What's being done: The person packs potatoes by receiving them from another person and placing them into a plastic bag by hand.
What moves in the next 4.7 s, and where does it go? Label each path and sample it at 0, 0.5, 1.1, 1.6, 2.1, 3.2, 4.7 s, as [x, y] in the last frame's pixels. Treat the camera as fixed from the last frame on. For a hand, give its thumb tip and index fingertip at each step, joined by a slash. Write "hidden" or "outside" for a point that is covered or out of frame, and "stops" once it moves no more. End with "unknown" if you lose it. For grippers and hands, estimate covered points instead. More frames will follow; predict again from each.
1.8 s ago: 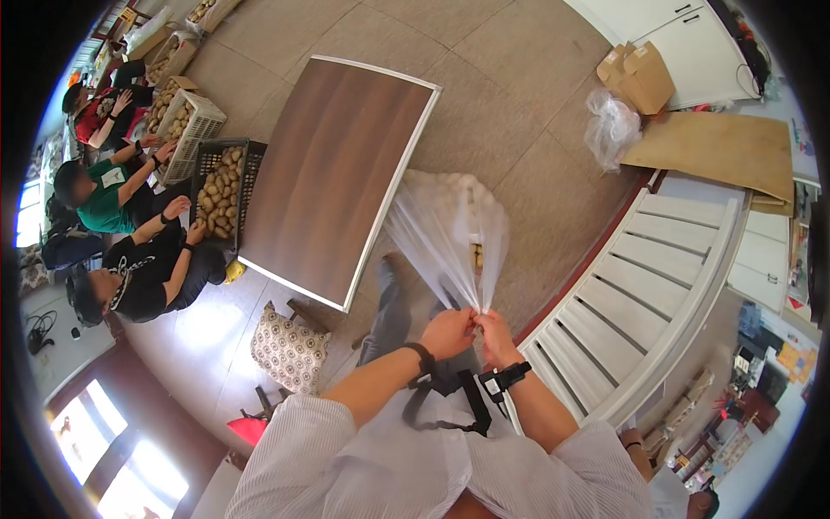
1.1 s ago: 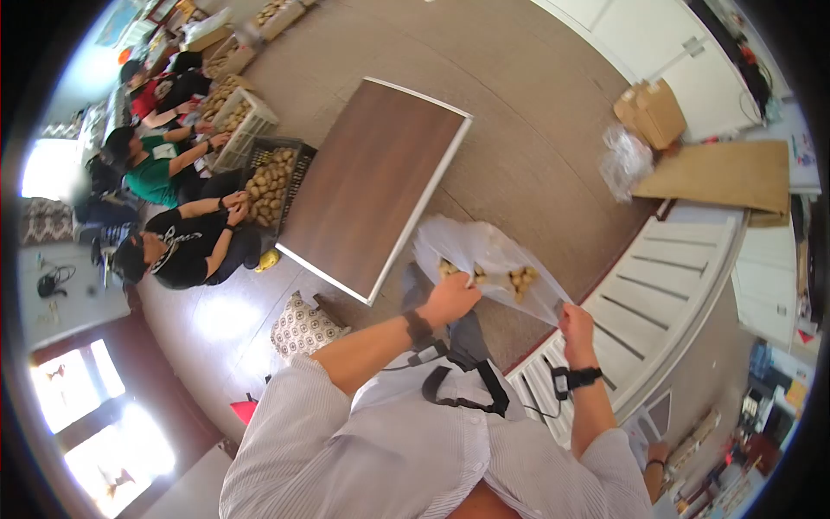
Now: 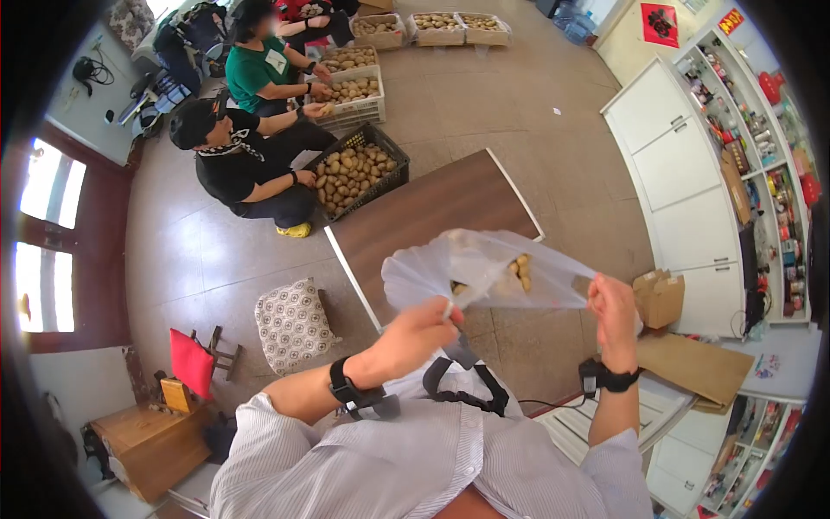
clear plastic bag of potatoes: [482, 270] [415, 220] [413, 223] [411, 232] stops
left hand: [452, 327]/[460, 317] [348, 224]/[354, 224] [338, 201]/[340, 207] [299, 252]/[297, 256] [307, 247]/[299, 241] [243, 245]/[236, 256] [276, 260]/[278, 259]
right hand: [599, 274]/[595, 295] [493, 146]/[500, 162] [458, 140]/[459, 152] [430, 186]/[444, 178] [364, 323]/[374, 328] [291, 329]/[293, 332] [325, 294]/[327, 294]

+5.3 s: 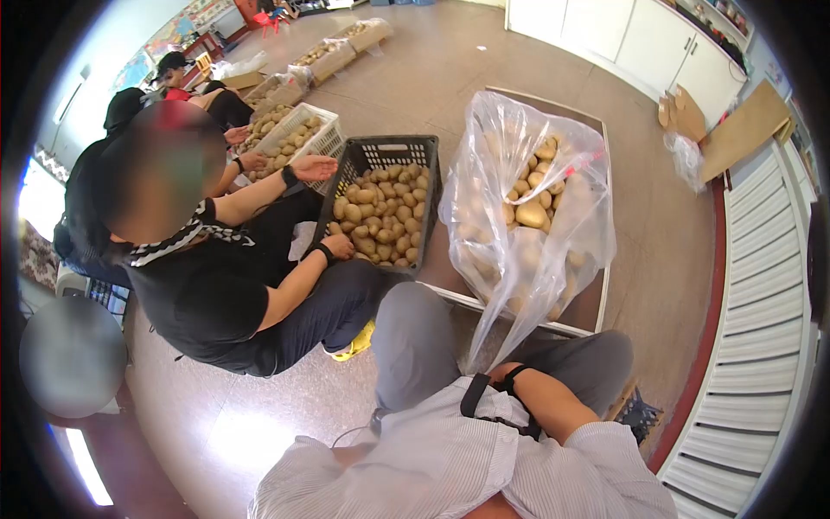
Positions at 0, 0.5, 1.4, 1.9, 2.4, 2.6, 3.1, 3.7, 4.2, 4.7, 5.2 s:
clear plastic bag of potatoes: [529, 201] [529, 201] [529, 201] [529, 201] [525, 202] [514, 201] [521, 205] [525, 203] [528, 206] [529, 227] [525, 227]
left hand: [396, 421]/[396, 421] [396, 395]/[394, 396] [377, 415]/[368, 420] [528, 221]/[532, 217] [497, 183]/[490, 173] [494, 186]/[487, 174] [471, 207]/[460, 191] [517, 244]/[510, 210] [518, 266]/[525, 260] [502, 294]/[500, 291] [504, 297]/[505, 290]
right hand: [487, 390]/[487, 388] [477, 383]/[476, 386] [536, 379]/[536, 369] [577, 231]/[570, 224] [510, 139]/[517, 151] [507, 136]/[513, 147] [553, 116]/[557, 110] [554, 238]/[557, 220] [557, 266]/[551, 235] [567, 316]/[569, 313] [545, 333]/[550, 320]

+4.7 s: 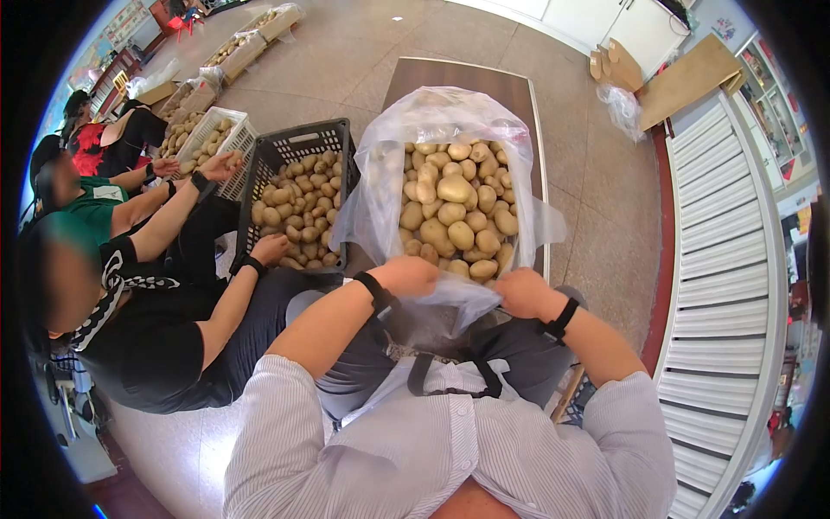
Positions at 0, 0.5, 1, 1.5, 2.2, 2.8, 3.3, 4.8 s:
large oblong potato: hidden hidden hidden hidden [461, 269] [455, 263] [454, 260] [372, 193]
left hand: [432, 284]/[430, 280] [434, 288]/[435, 279] [416, 252]/[414, 247] [366, 208]/[371, 213] [442, 274]/[448, 263] [434, 278]/[428, 261] [436, 271]/[429, 256] [371, 185]/[372, 184]
right hand: [506, 296]/[508, 292] [485, 316]/[488, 302] [447, 278]/[453, 258] [445, 285]/[451, 262] [454, 277]/[460, 262] [468, 254]/[467, 247] [458, 263]/[465, 246] [452, 250]/[448, 244]

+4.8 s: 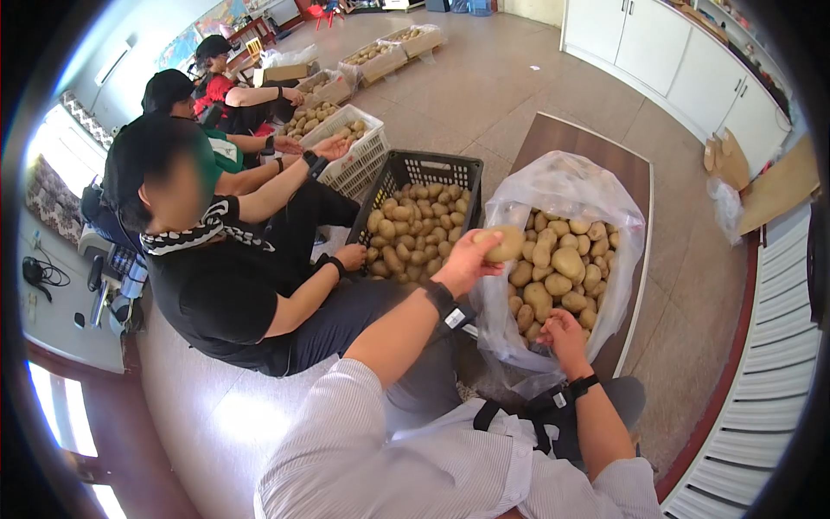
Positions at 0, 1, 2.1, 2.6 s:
large oblong potato: [499, 243] [430, 261] hidden hidden
small yellow potato: hidden [557, 328] [557, 327] [535, 309]
left hand: [501, 235]/[500, 234] [425, 265]/[424, 255] [535, 294]/[530, 294] [542, 291]/[535, 292]
right hand: [551, 317]/[548, 310] [555, 332]/[565, 316] [549, 329]/[565, 316] [540, 306]/[541, 297]

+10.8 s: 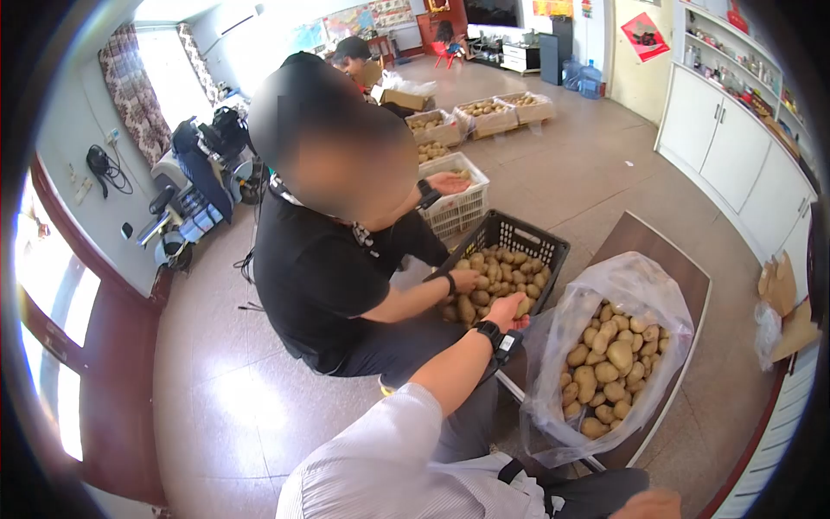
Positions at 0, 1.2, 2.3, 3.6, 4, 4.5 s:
round yellow potato: hidden [607, 368] [608, 373] [610, 376] [581, 367] [563, 339]
left hand: [522, 289]/[524, 297] [507, 296]/[508, 298] [556, 305]/[554, 309] [569, 326]/[567, 327] [587, 345]/[578, 354] [573, 322]/[569, 331]
right hand: outside [605, 381]/[615, 360] [604, 382]/[617, 369] [603, 385]/[618, 363] [579, 368]/[580, 362] [584, 380]/[596, 369]

